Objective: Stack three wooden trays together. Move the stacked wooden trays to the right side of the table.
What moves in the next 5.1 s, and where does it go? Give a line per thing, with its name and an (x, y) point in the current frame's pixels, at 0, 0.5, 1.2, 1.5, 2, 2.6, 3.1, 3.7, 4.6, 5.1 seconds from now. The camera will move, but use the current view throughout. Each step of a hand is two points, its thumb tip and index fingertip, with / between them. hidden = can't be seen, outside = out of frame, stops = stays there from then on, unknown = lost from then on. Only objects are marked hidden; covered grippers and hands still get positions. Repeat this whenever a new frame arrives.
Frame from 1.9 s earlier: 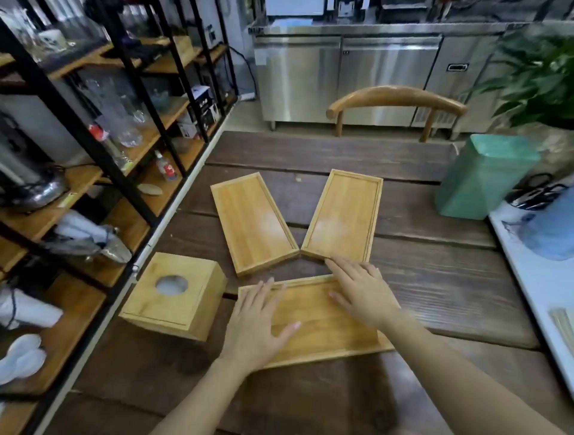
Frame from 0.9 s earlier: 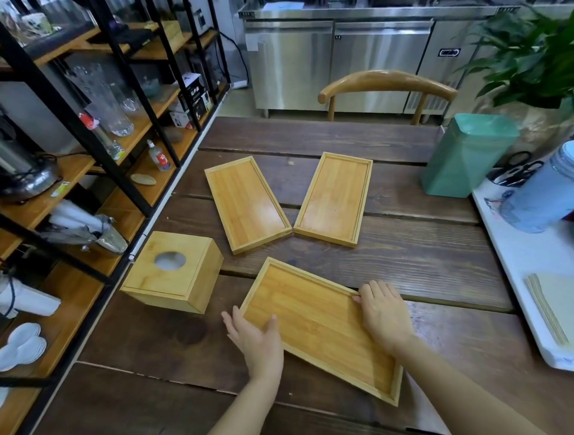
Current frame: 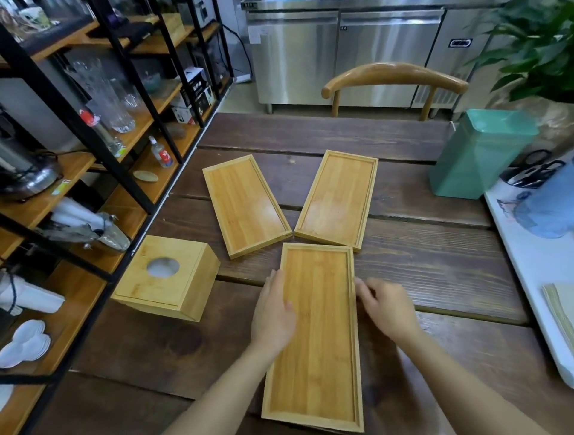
rectangular wooden tray: (315, 327) (318, 339) (318, 339) (318, 339) (318, 339) (318, 339) (318, 339) (318, 339) (414, 309) (468, 289)
rectangular wooden tray: (337, 198) (339, 196) (325, 223) (317, 281) (321, 324) (322, 323) (322, 323) (322, 323) (418, 307) (479, 286)
rectangular wooden tray: (246, 204) (246, 204) (246, 204) (246, 204) (246, 204) (243, 201) (278, 209) (319, 324) (425, 305) (495, 282)
left hand: (288, 297)/(278, 263) (306, 222)/(296, 211) (294, 245)/(293, 247) (280, 315)/(278, 323) (278, 321)/(269, 305) (242, 213)/(224, 218) (246, 229)/(254, 241) (277, 348)/(282, 348) (400, 330)/(386, 303) (500, 340)/(450, 284)
right hand: (356, 279)/(370, 302) (357, 224)/(363, 242) (357, 250)/(364, 269) (351, 321)/(360, 347) (353, 322)/(365, 336) (259, 214)/(275, 208) (318, 218)/(318, 228) (361, 364)/(360, 375) (473, 352)/(460, 337) (534, 319)/(541, 311)

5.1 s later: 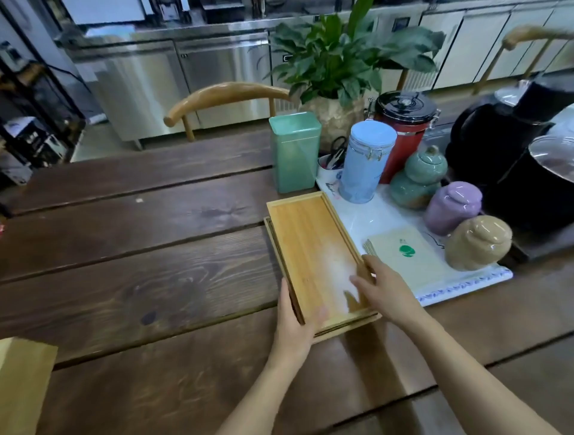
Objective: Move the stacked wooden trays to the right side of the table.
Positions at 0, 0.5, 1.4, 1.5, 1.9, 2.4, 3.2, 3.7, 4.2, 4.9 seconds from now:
rectangular wooden tray: (317, 267) (322, 257) (321, 246) stops
rectangular wooden tray: (318, 263) (323, 252) (321, 243) stops
rectangular wooden tray: (319, 257) (324, 245) (320, 237) (320, 238) (319, 238) (319, 235) (324, 235) stops
left hand: (331, 306)/(292, 272) (336, 320)/(290, 260) (333, 302)/(286, 259) (330, 302)/(286, 262) (339, 300)/(287, 264) (334, 296)/(285, 266) (283, 211)/(273, 206) (287, 219)/(275, 208) (289, 225)/(277, 212) (268, 225)/(256, 216)
right hand: (350, 276)/(355, 267) (353, 311)/(355, 248) (355, 297)/(352, 244) (357, 299)/(353, 246) (351, 301)/(352, 244) (346, 299)/(351, 245) (335, 214)/(329, 206) (338, 217)/(327, 204) (339, 216)/(329, 207) (328, 212)/(332, 198)

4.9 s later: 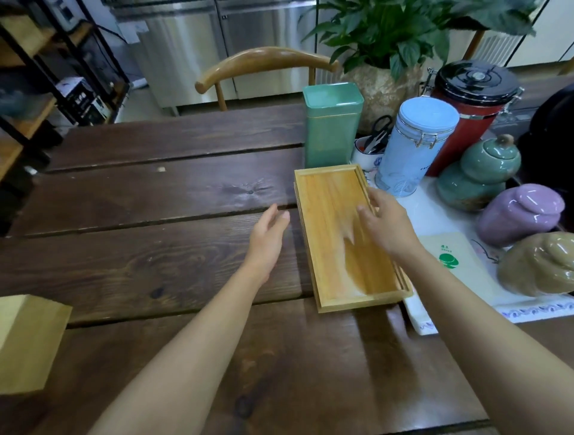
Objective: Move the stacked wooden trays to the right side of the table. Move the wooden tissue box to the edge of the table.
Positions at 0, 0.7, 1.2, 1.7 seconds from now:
rectangular wooden tray: (349, 233) (297, 258) hidden hidden
wooden tissue box: (27, 343) (27, 343) (31, 328) outside
left hand: (287, 212)/(276, 200) outside outside outside
right hand: (358, 204)/(365, 188) (57, 308)/(97, 278) outside/(10, 311) outside

